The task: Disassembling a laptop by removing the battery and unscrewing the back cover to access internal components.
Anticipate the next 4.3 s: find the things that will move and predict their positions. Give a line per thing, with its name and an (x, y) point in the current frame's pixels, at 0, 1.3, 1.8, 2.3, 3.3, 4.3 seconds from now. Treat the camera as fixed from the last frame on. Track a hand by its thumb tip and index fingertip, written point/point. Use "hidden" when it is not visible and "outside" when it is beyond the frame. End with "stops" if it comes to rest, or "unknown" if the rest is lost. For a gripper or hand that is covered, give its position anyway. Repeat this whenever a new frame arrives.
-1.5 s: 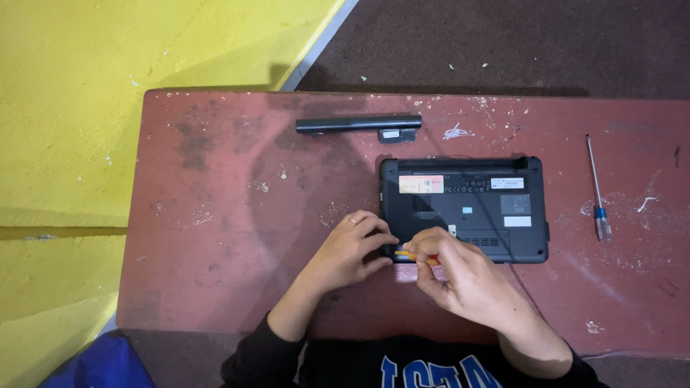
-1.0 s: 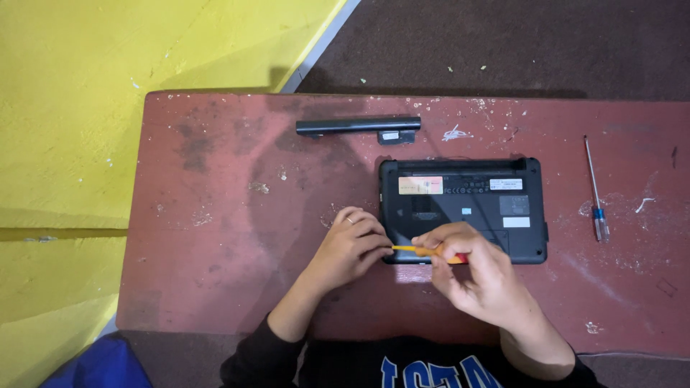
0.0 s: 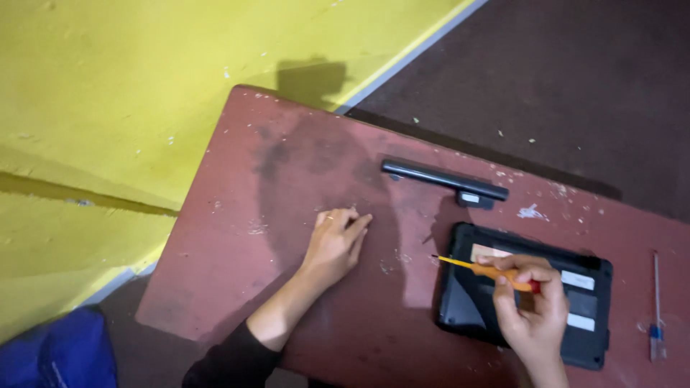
orange screwdriver with red cap: (493, 273) outside outside outside (657, 371) (636, 364)
left hand: (363, 228)/(369, 216) (386, 236)/(395, 220) (465, 284)/(481, 277) (481, 310)/(493, 300) (495, 341)/(507, 301) (460, 332)/(503, 276)
right hand: (502, 278)/(519, 282) outside unknown

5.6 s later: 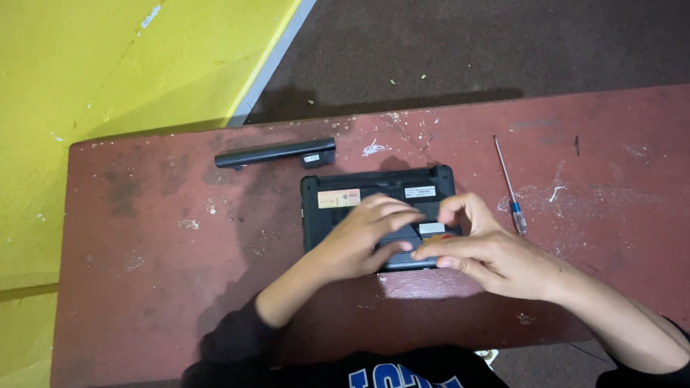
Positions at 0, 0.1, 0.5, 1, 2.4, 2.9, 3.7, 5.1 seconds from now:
orange screwdriver with red cap: (438, 239) (440, 240) (442, 241) (445, 240) (446, 231) (447, 228) (450, 244) (448, 235)
left hand: (410, 249)/(420, 222) (423, 243)/(443, 228) (453, 253)/(451, 226) (454, 257)/(443, 233) (446, 242)/(443, 223) (441, 240)/(441, 224) (444, 250)/(443, 240) (428, 273)/(439, 227)
right hand: (443, 259)/(414, 255) (445, 259)/(416, 256) (449, 262)/(433, 230) (452, 262)/(446, 222) (448, 251)/(440, 217) (448, 255)/(435, 210) (442, 258)/(449, 229) (457, 253)/(450, 230)

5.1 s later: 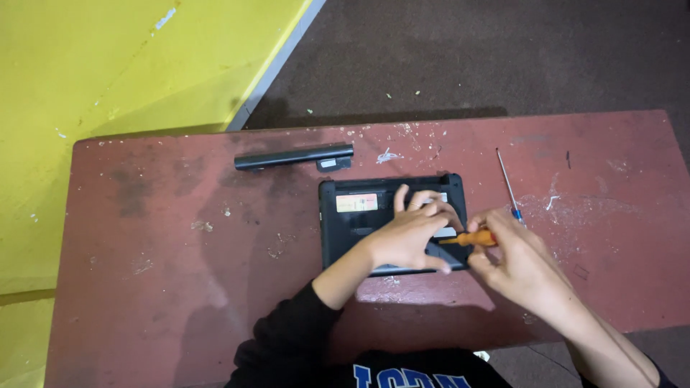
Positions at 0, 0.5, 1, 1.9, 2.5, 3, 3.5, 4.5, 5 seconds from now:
orange screwdriver with red cap: (470, 238) (485, 245) (443, 252) (412, 255) (427, 242) (425, 251) (410, 248) (418, 242) (413, 250)
left hand: (449, 275)/(457, 232) (432, 260)/(444, 237) (392, 269)/(408, 224) (395, 273)/(404, 224) (406, 281)/(413, 214) (401, 281)/(413, 214) (405, 251)/(402, 252) (414, 254)/(402, 240) (407, 252)/(403, 231)
right hand: (479, 255)/(472, 234) (483, 249)/(485, 244) (438, 257)/(448, 248) (401, 255)/(407, 257) (427, 251)/(430, 230) (434, 256)/(432, 261) (415, 257)/(405, 248) (411, 257)/(397, 229) (430, 250)/(395, 236)

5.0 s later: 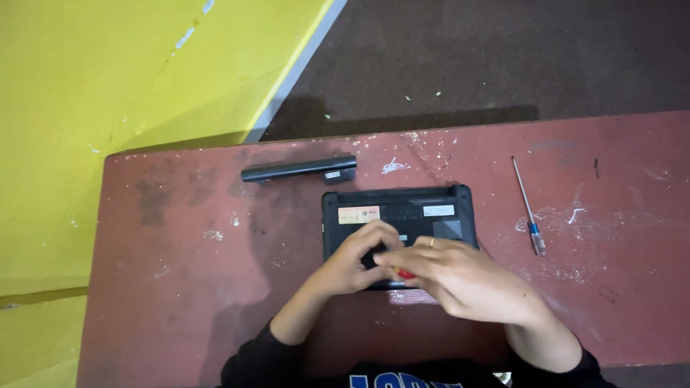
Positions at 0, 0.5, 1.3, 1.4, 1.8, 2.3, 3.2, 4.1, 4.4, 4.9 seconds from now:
orange screwdriver with red cap: (402, 273) (400, 263) (388, 260) (391, 259) (408, 270) (405, 277) (407, 270) (404, 260) (407, 256) (411, 249)
left hand: (400, 273)/(398, 250) (403, 273)/(403, 256) (394, 265)/(395, 263) (395, 264)/(400, 260) (409, 273)/(393, 261) (411, 281)/(410, 258) (424, 263)/(411, 258) (424, 270)/(403, 265) (419, 247)/(404, 248) (422, 267)/(419, 249)
right hand: (421, 273)/(383, 258) (391, 284)/(393, 258) (394, 265)/(377, 253) (399, 267)/(381, 256) (404, 282)/(394, 263) (411, 284)/(395, 269) (406, 281)/(396, 266) (399, 283)/(388, 278) (421, 273)/(396, 271) (428, 274)/(404, 271)

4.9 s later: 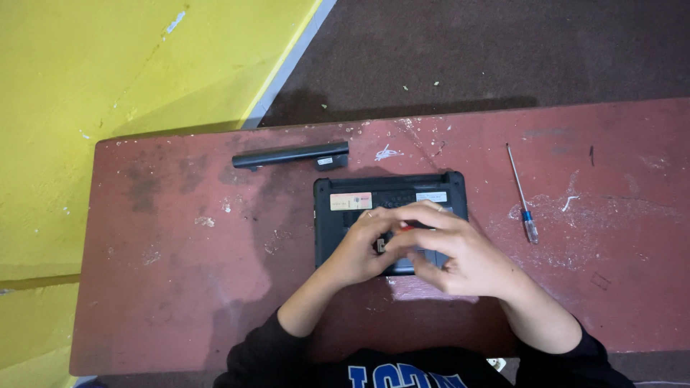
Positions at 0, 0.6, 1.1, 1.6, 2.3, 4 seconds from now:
orange screwdriver with red cap: (400, 228) (501, 216) (480, 223) stops
long screwdriver with clear blue handle: (524, 203) (524, 203) (525, 198) (541, 216) (520, 264) (602, 216)
left hand: (412, 249)/(410, 231) (412, 291)/(418, 233) (414, 283)/(426, 234) (411, 282)/(426, 237) (413, 283)/(423, 245) (413, 284)/(421, 244)
right hand: (417, 254)/(392, 250) (489, 201)/(504, 165) (509, 210)/(527, 199) (556, 233)/(564, 225) (545, 277)/(542, 262) (618, 209)/(624, 201)

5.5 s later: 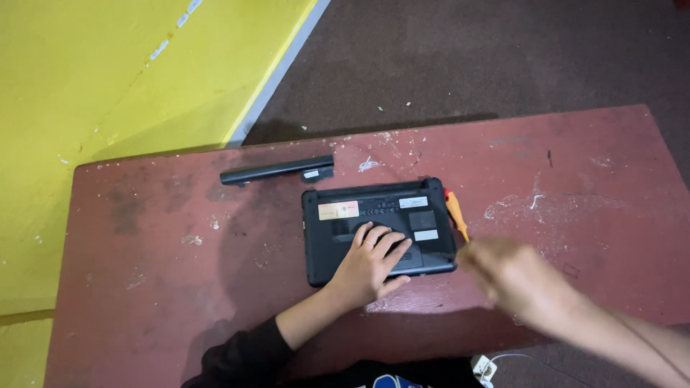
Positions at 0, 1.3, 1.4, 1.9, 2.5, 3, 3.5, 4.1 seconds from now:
long screwdriver with clear blue handle: (455, 258) (533, 220) (528, 226) (471, 218) stops
black laptop memory cover: (410, 258) (410, 258) (410, 258) (410, 258) (407, 260) (385, 265) (362, 236) (357, 232)
left hand: (409, 280)/(409, 242) (407, 282)/(408, 243) (407, 282)/(408, 243) (406, 276)/(407, 244) (403, 270)/(408, 247) (386, 264)/(386, 260) (337, 256)/(354, 234) (369, 260)/(341, 211)
right hand: (467, 266)/(465, 266) (543, 208)/(543, 208) (532, 213)/(536, 212) (469, 205)/(457, 179) (456, 227)/(440, 208) (415, 203)/(408, 201) (420, 202)/(411, 199) (415, 205)/(407, 204)

